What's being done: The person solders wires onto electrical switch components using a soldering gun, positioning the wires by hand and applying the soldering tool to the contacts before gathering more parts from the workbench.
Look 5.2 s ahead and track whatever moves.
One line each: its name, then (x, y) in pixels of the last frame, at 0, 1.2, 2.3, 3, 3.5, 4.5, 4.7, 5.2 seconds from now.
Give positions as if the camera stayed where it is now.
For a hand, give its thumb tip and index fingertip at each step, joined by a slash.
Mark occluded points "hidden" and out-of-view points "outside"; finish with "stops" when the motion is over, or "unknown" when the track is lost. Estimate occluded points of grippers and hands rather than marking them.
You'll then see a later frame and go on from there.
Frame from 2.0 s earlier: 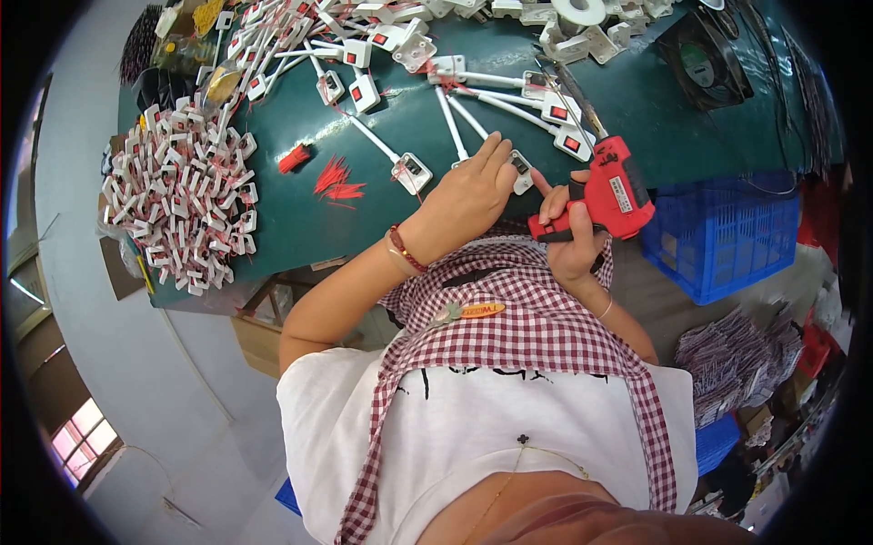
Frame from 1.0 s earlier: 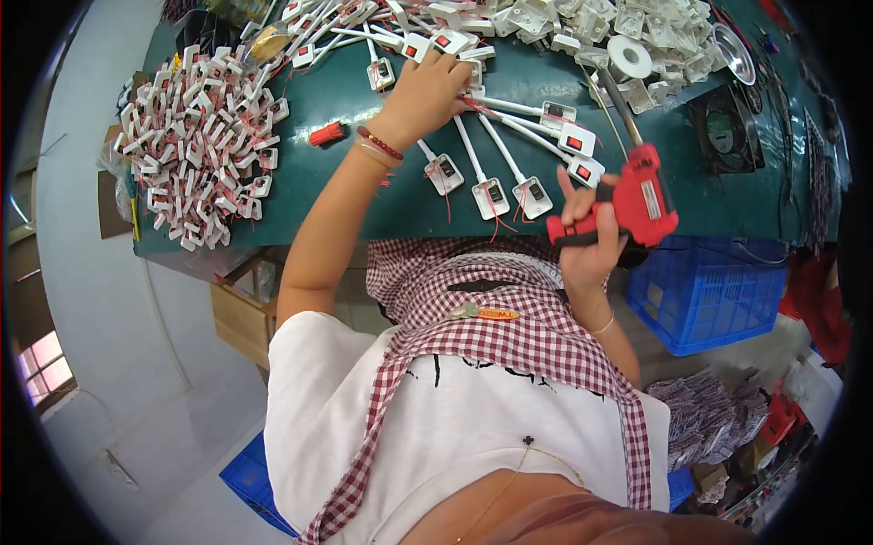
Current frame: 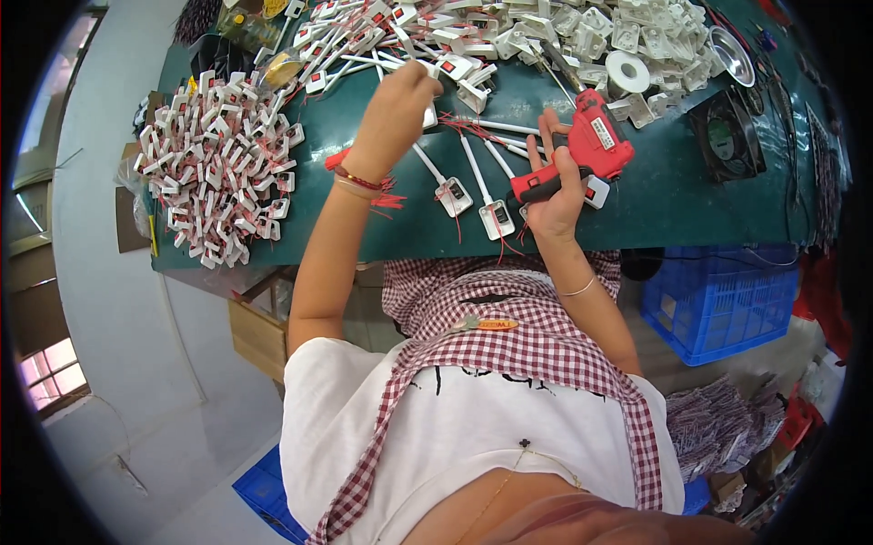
red soldering gun: (596, 142) (690, 224) (714, 255) (726, 267) (700, 236) (671, 212) (669, 211) (679, 215)
white switch housing with stem: (564, 134) (564, 134) (564, 134) (564, 134) (559, 121) (552, 249) stops
white switch housing with stem: (595, 192) (595, 192) (610, 207) (591, 208) (575, 181) stops
white switch housing with stem: (584, 158) (584, 158) (599, 183) (615, 184) stops
left hand: (426, 98)/(440, 89) (507, 122)/(511, 110) (561, 99)/(573, 94) (570, 168)/(579, 165) (498, 117)/(506, 109) (518, 83)/(524, 77) (520, 62)/(520, 60) (508, 167)/(517, 149)
right hand: (561, 147)/(562, 124) (667, 229)/(661, 198) (689, 260)/(687, 225) (703, 272)/(703, 238) (673, 245)/(669, 209) (643, 222)/(637, 191) (642, 222)/(636, 191) (653, 227)/(648, 195)

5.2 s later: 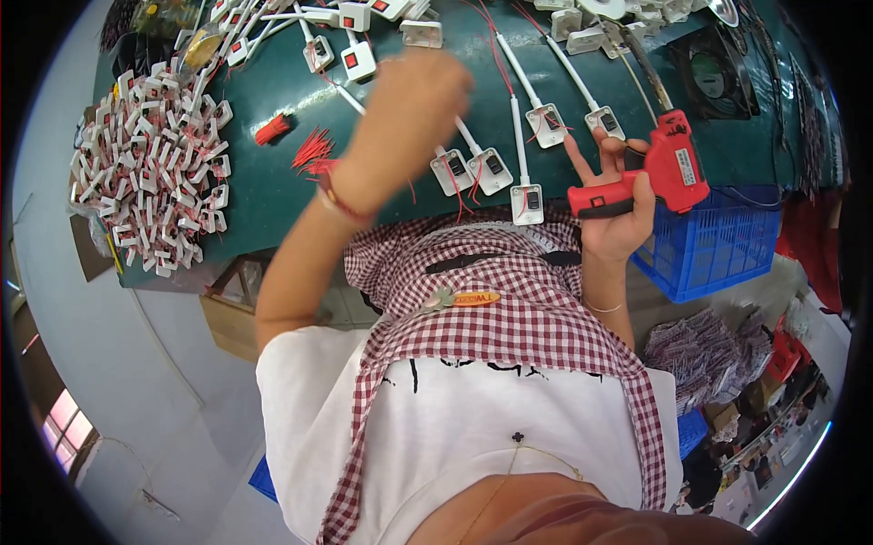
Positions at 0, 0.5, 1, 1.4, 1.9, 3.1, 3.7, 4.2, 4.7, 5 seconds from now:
red soldering gun: (674, 165) (701, 179) (693, 179) (695, 190) (679, 188) (578, 146) (647, 160) (652, 184) (653, 180) (638, 182)
white switch housing with stem: (452, 172) (451, 171) (451, 169) (450, 163) (440, 158) (442, 168) (465, 164) (451, 162) (429, 163) (425, 163)
white switch housing with stem: (527, 204) (512, 144) (507, 138) stops
left hand: (467, 112)/(477, 90) (510, 177)/(508, 131) (455, 204)/(463, 196) (462, 195)/(468, 185) (449, 196)/(464, 183) (382, 63)/(380, 61) (458, 193)/(461, 184) (451, 180)/(447, 169) (430, 174)/(424, 166) (428, 170)/(421, 166)
right hand: (644, 177)/(636, 140) (676, 189)/(667, 149) (670, 201)/(653, 157) (671, 217)/(656, 169) (656, 217)/(640, 170) (558, 179)/(531, 142) (627, 194)/(601, 146) (629, 226)/(609, 180) (637, 221)/(611, 181) (625, 226)/(599, 188)

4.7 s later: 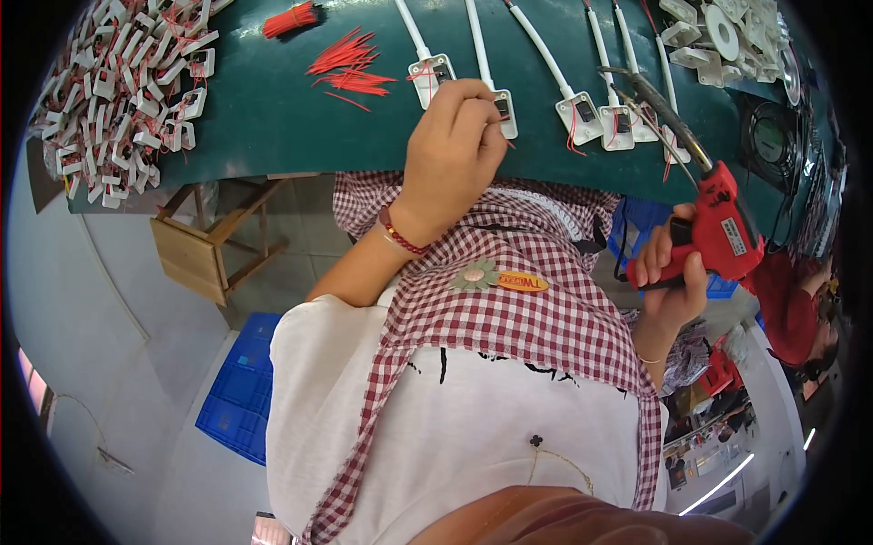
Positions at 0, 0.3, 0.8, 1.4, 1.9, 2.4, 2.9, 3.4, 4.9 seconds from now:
red soldering gun: (722, 225) (715, 224) (700, 221) (703, 211) (703, 209) (705, 207) (697, 205) (699, 207) (747, 219)
white switch housing with stem: (501, 114) (495, 112) (524, 115) (527, 100) (529, 96) (528, 101) (527, 104) (531, 108) (472, 96)
left hand: (492, 125)/(494, 116) (492, 121)/(489, 114) (507, 117)/(506, 109) (511, 111)/(505, 107) (512, 104)/(510, 97) (508, 104)/(510, 97) (510, 105)/(511, 99) (515, 108)/(515, 102) (549, 139)/(562, 125)
right hand: (700, 256)/(679, 203) (699, 263)/(669, 207) (683, 261)/(659, 212) (682, 249)/(660, 214) (680, 244)/(659, 210) (682, 243)/(658, 210) (675, 240)/(654, 217) (676, 247)/(657, 229) (731, 251)/(701, 215)

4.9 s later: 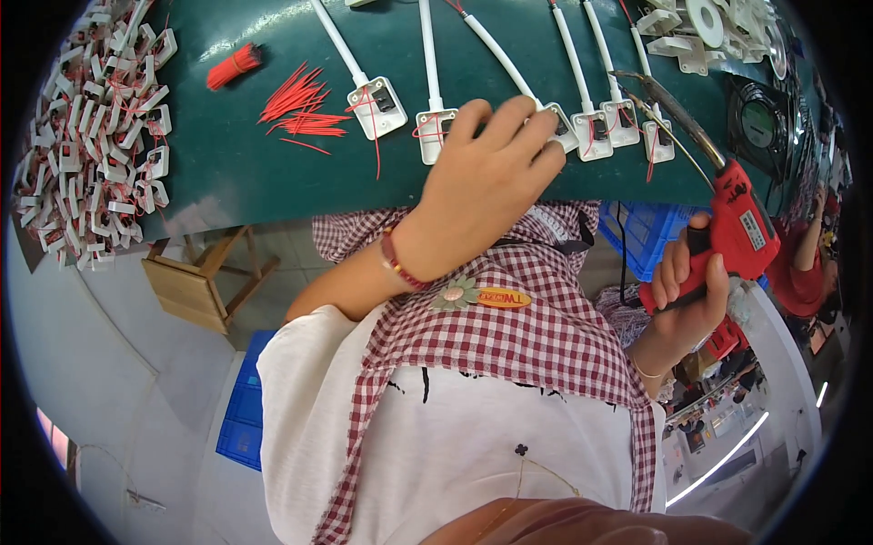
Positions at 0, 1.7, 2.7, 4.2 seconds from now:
red soldering gun: (739, 222) hidden (697, 246) (737, 257)
white switch housing with stem: (558, 128) (536, 144) (537, 145) (451, 117)
left hand: (524, 151)/(538, 136) (517, 140)/(517, 142) (523, 144)/(522, 142) (580, 122)/(595, 109)

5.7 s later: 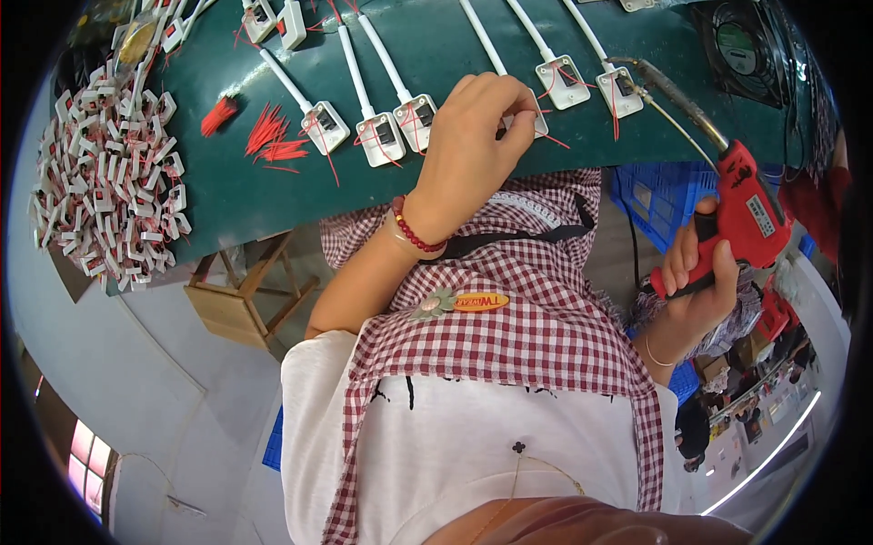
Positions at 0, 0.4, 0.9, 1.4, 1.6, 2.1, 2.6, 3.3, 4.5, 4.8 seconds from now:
red soldering gun: (747, 207) (714, 223) (703, 216) (698, 214) (698, 214) (706, 211) (708, 211) (743, 209) (705, 167) (636, 129)
white switch housing with stem: (323, 127) (323, 127) (323, 127) (323, 127) (323, 127) (323, 127) (323, 127) (323, 127) (354, 114) (362, 114)
left hand: (526, 117)/(522, 110) (494, 113)/(496, 106) (511, 117)/(507, 111) (512, 119)/(510, 114) (512, 119)/(510, 114) (511, 117)/(508, 113) (513, 118)/(506, 113) (440, 102)/(450, 74) (358, 123)/(349, 124) (363, 118)/(353, 122)
right hand: (731, 240)/(704, 196) (698, 267)/(674, 223) (684, 258)/(659, 222) (681, 257)/(658, 231) (678, 258)/(656, 236) (689, 255)/(657, 223) (694, 254)/(662, 219) (730, 249)/(695, 207) (686, 233)/(645, 174) (619, 205)/(590, 158)

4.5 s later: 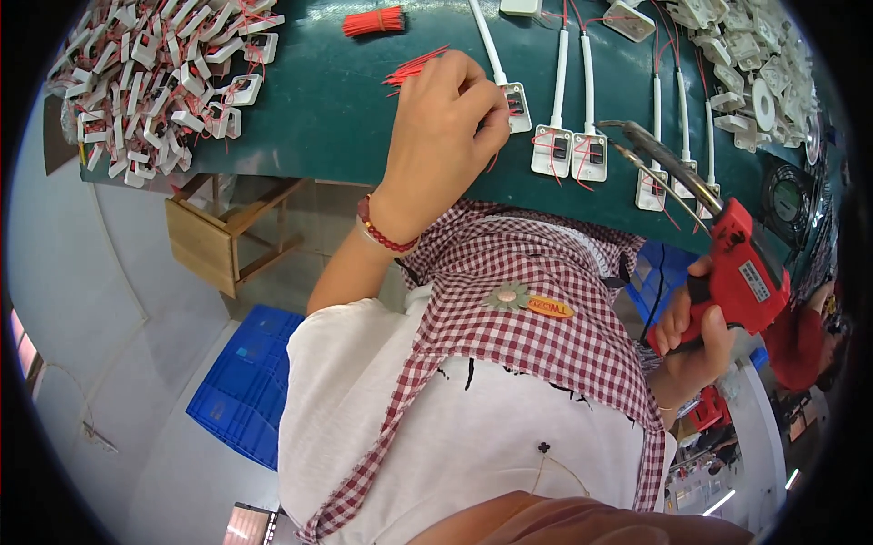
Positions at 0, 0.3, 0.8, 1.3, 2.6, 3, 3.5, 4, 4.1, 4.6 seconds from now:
red soldering gun: (743, 268) (718, 231) (708, 220) hidden (735, 243) (735, 244) (737, 168) (706, 142) (735, 174) (723, 295)
white switch housing with stem: (511, 108) (518, 112) (528, 116) (538, 118) (543, 119) (539, 120) (544, 119) (534, 118) stops
white switch housing with stem: (551, 150) (551, 150) (551, 150) (551, 150) (551, 150) (551, 150) (551, 150) (551, 150) (551, 150) (579, 161)
short red wire: hidden (503, 113) (521, 115) (534, 118) (539, 118) (535, 118) (538, 120) (506, 124) (506, 124) hidden
left hand: (496, 115)/(493, 112) (502, 113)/(496, 112) (509, 121)/(504, 121) (519, 127)/(515, 129) (522, 127)/(522, 130) (520, 130)/(517, 125) (523, 127)/(517, 120) (444, 126)/(441, 119) (461, 140)/(461, 133) (558, 163)/(557, 163)
right hand: (725, 305)/(699, 257) (699, 275)/(673, 234) (684, 264)/(659, 229) unknown

